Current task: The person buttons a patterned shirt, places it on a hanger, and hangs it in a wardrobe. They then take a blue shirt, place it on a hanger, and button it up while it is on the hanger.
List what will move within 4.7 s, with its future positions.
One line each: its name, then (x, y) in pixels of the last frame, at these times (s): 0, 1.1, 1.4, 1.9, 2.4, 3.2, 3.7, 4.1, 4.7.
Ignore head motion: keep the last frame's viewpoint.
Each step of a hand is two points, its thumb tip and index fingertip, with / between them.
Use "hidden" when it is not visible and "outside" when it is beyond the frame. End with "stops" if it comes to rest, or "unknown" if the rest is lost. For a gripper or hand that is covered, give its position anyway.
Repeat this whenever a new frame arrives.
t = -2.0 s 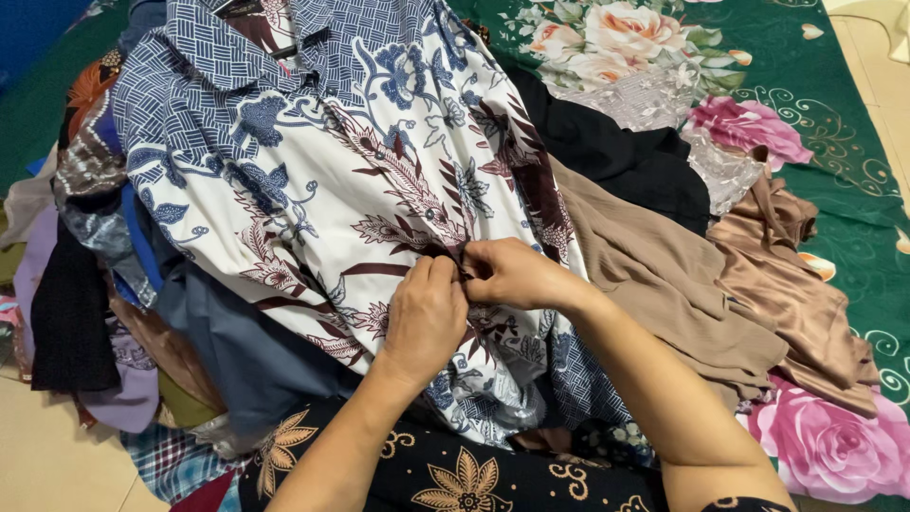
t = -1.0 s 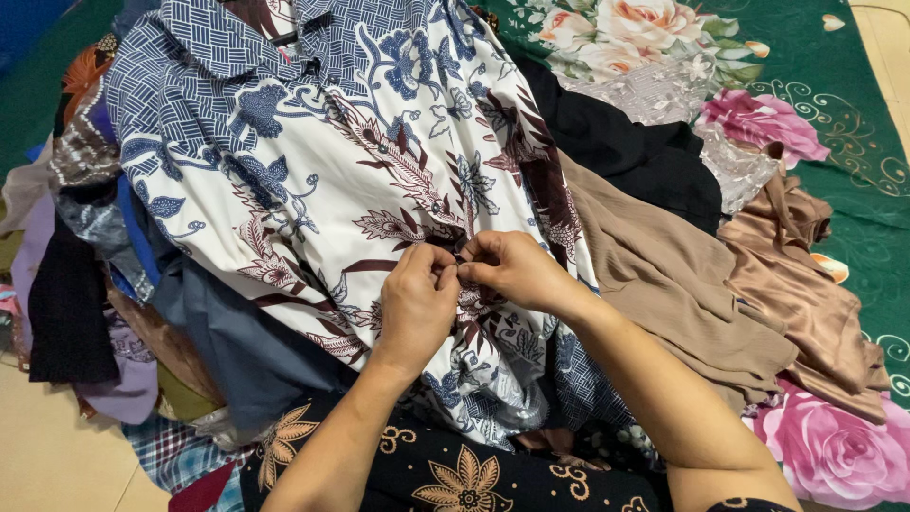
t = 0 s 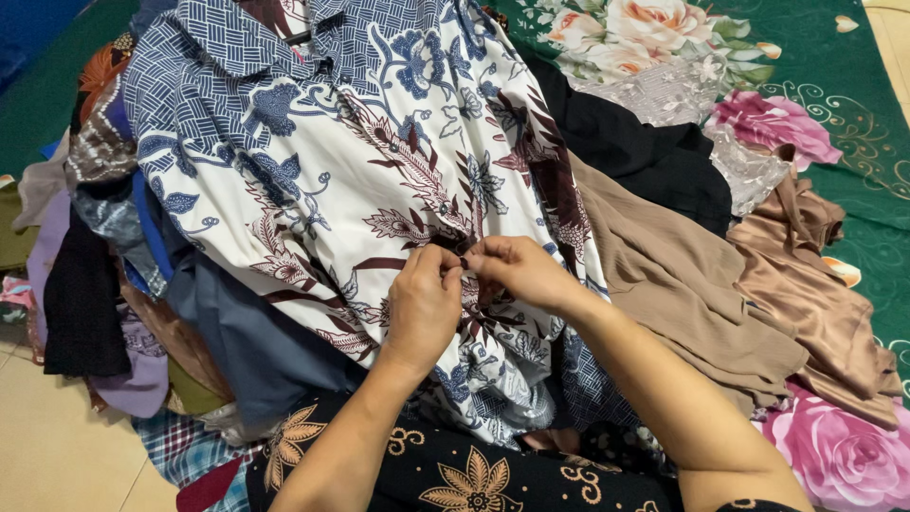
left hand: (457, 268)/(450, 263) (446, 253)/(432, 256) (447, 253)/(436, 254) (441, 247)/(433, 244) (463, 258)/(449, 240) (121, 89)/(89, 70) (425, 254)/(423, 248) (467, 327)/(467, 310) (481, 321)/(482, 309)
right hand: (472, 265)/(469, 272) (460, 263)/(466, 262) (459, 261)/(468, 257) (456, 254)/(457, 251) (471, 240)/(472, 254) (571, 169)/(585, 165) (475, 278)/(501, 252) (498, 264)/(499, 253) (513, 288)/(517, 275)

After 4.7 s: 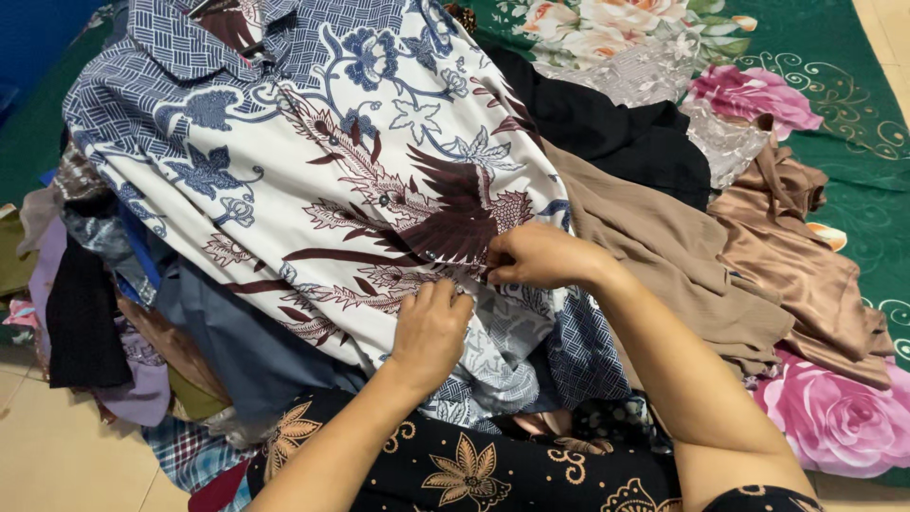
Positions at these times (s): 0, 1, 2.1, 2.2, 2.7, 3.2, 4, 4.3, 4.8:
left hand: (464, 316)/(464, 304) (465, 307)/(463, 299) (460, 287)/(453, 283) (461, 287)/(454, 283) (460, 291)/(455, 283) (463, 293)/(456, 289) (461, 288)/(451, 288) (455, 286)/(447, 287) (450, 286)/(442, 283)
right hand: (493, 281)/(498, 268) (479, 306)/(488, 304) (470, 288)/(470, 291) (471, 288)/(471, 289) (468, 298)/(471, 298) (473, 299)/(476, 296) (464, 303)/(473, 292) (464, 299)/(473, 289) (461, 290)/(462, 296)

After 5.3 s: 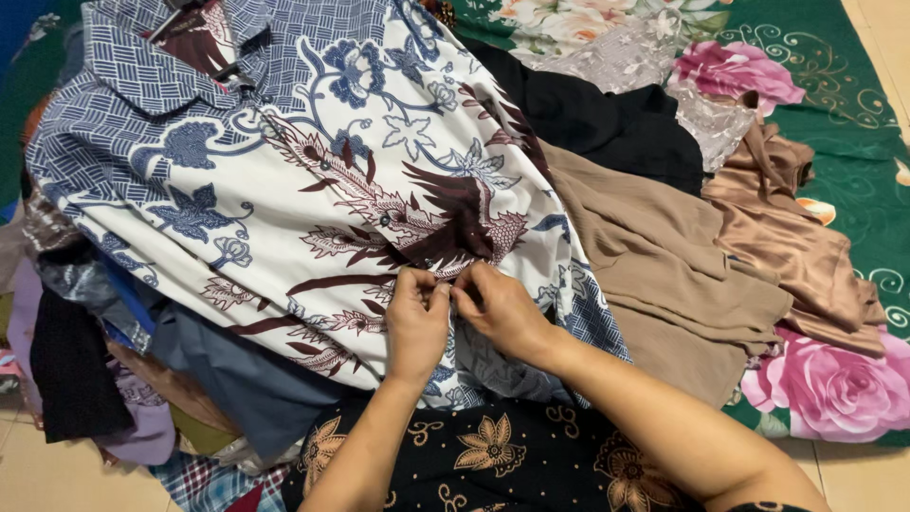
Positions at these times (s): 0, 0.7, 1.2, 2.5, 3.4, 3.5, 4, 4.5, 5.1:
white and blue patterned shirt: (338, 192) (340, 189) (348, 195) (431, 262) (451, 289) (446, 304) (444, 311) (481, 269) (479, 303)
black plastic hanger: (178, 16) (178, 16) hidden outside (376, 46) (391, 59) (449, 95) outside (571, 45)
left hand: (447, 284)/(436, 284) (444, 281)/(438, 275) (418, 252)/(409, 240) (226, 108)/(231, 95) (273, 132)/(278, 110) (282, 133)/(291, 114) (330, 145)/(341, 126) (253, 161)/(253, 150) (348, 151)/(327, 82)
right hand: (455, 294)/(466, 285) (463, 275)/(460, 282) (496, 235)/(499, 189) (596, 53)/(599, 40) (678, 71)/(677, 71) (682, 84)/(686, 42) (524, 141)/(539, 101) (674, 54)/(693, 53) (623, 95)/(638, 73)

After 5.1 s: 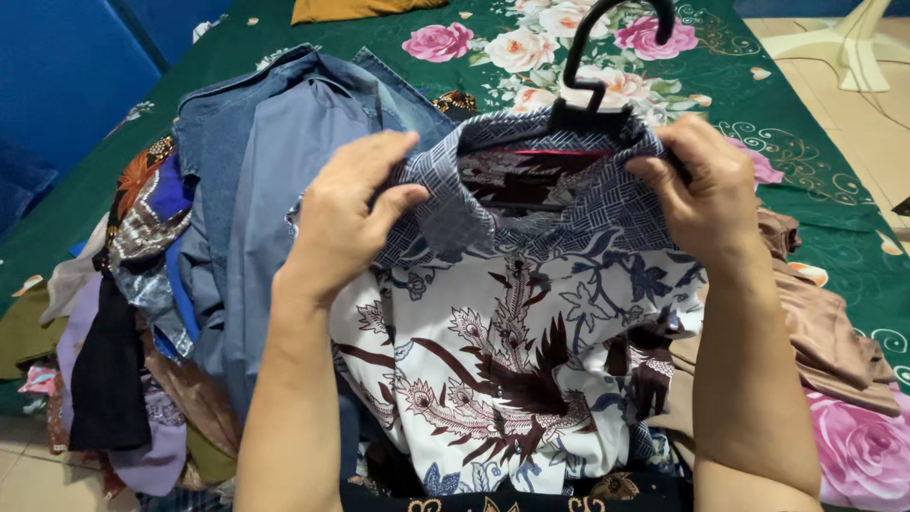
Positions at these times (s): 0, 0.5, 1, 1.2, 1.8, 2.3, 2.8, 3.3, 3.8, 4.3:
white and blue patterned shirt: (512, 320) (503, 328) (499, 330) (493, 336) (495, 344) (493, 340) (480, 308) (486, 309) (477, 306) (469, 311)
black plastic hanger: (590, 119) (554, 142) (545, 143) (531, 152) (481, 187) (460, 180) (447, 112) (432, 125) stops
left hand: (417, 189)/(409, 138) (428, 185)/(430, 160) (435, 180)/(436, 143) (424, 175)/(425, 166) (467, 166)/(460, 152) (422, 154)/(417, 143) (342, 167)/(332, 162) (336, 165)/(323, 166) (335, 167)/(319, 167) (338, 173)/(322, 164)
right hand: (630, 160)/(641, 144) (600, 179)/(611, 159) (589, 181)/(601, 158) (581, 188)/(590, 166) (543, 219)/(545, 192) (566, 201)/(572, 179) (517, 201)/(510, 187) (428, 379)/(450, 370) (460, 296)/(460, 287) (466, 297)/(466, 278)

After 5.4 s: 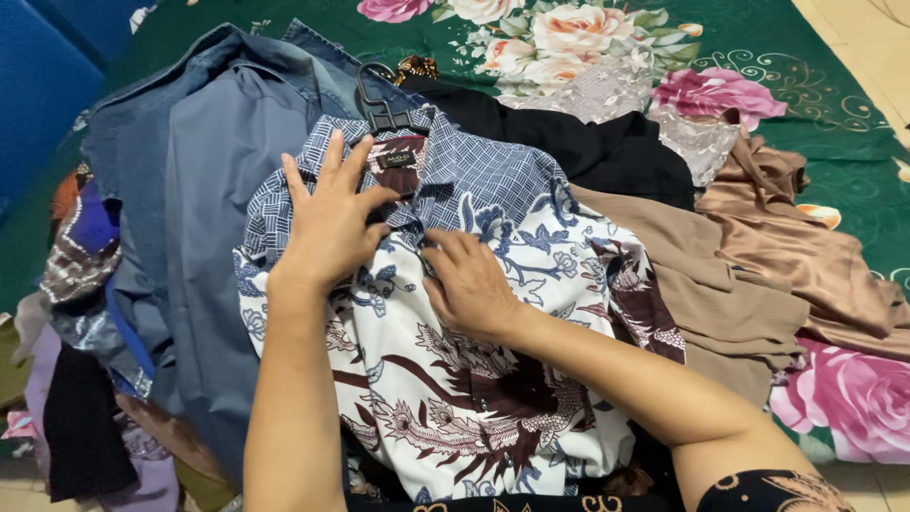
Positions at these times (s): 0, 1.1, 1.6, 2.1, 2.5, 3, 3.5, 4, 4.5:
white and blue patterned shirt: (448, 320) (450, 326) (443, 329) (453, 343) (461, 338) (454, 336) (451, 299) (473, 247) (459, 260)
black plastic hanger: (390, 128) (416, 136) (432, 151) (395, 186) (431, 144) (431, 131) (410, 121) (416, 131) (412, 142)
left hand: (382, 234)/(390, 205) (335, 199)/(320, 187) (340, 189)/(286, 136) (341, 147)/(327, 139) (325, 196)/(301, 162) (331, 197)/(321, 197) (350, 183)/(338, 190) (368, 204)/(357, 202) (361, 216)/(352, 215)
right hand: (427, 279)/(425, 251) (470, 211)/(471, 178) (509, 178)/(507, 160) (510, 195)/(513, 181) (548, 171)/(548, 154) (531, 162)/(544, 142) (501, 184)/(502, 118) (494, 184)/(499, 112) (500, 150)/(499, 135)

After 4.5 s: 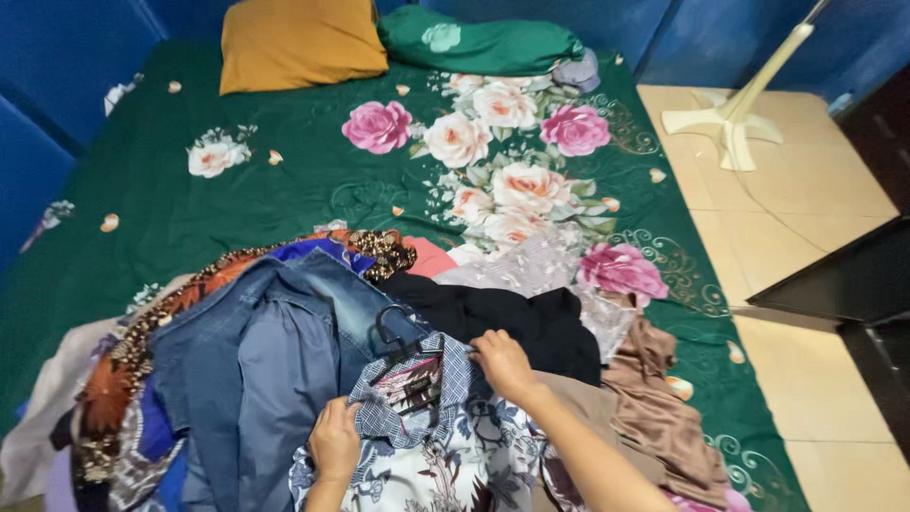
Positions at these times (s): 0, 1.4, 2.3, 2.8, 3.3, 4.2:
white and blue patterned shirt: (434, 455) outside outside outside outside outside
black plastic hanger: (402, 356) (797, 372) outside outside outside hidden
left hand: (355, 403)/(347, 400) (540, 431)/(552, 407) outside/(778, 472) outside/(878, 444) (702, 454)/(713, 431) outside
right hand: (471, 356)/(471, 342) outside outside outside outside unknown

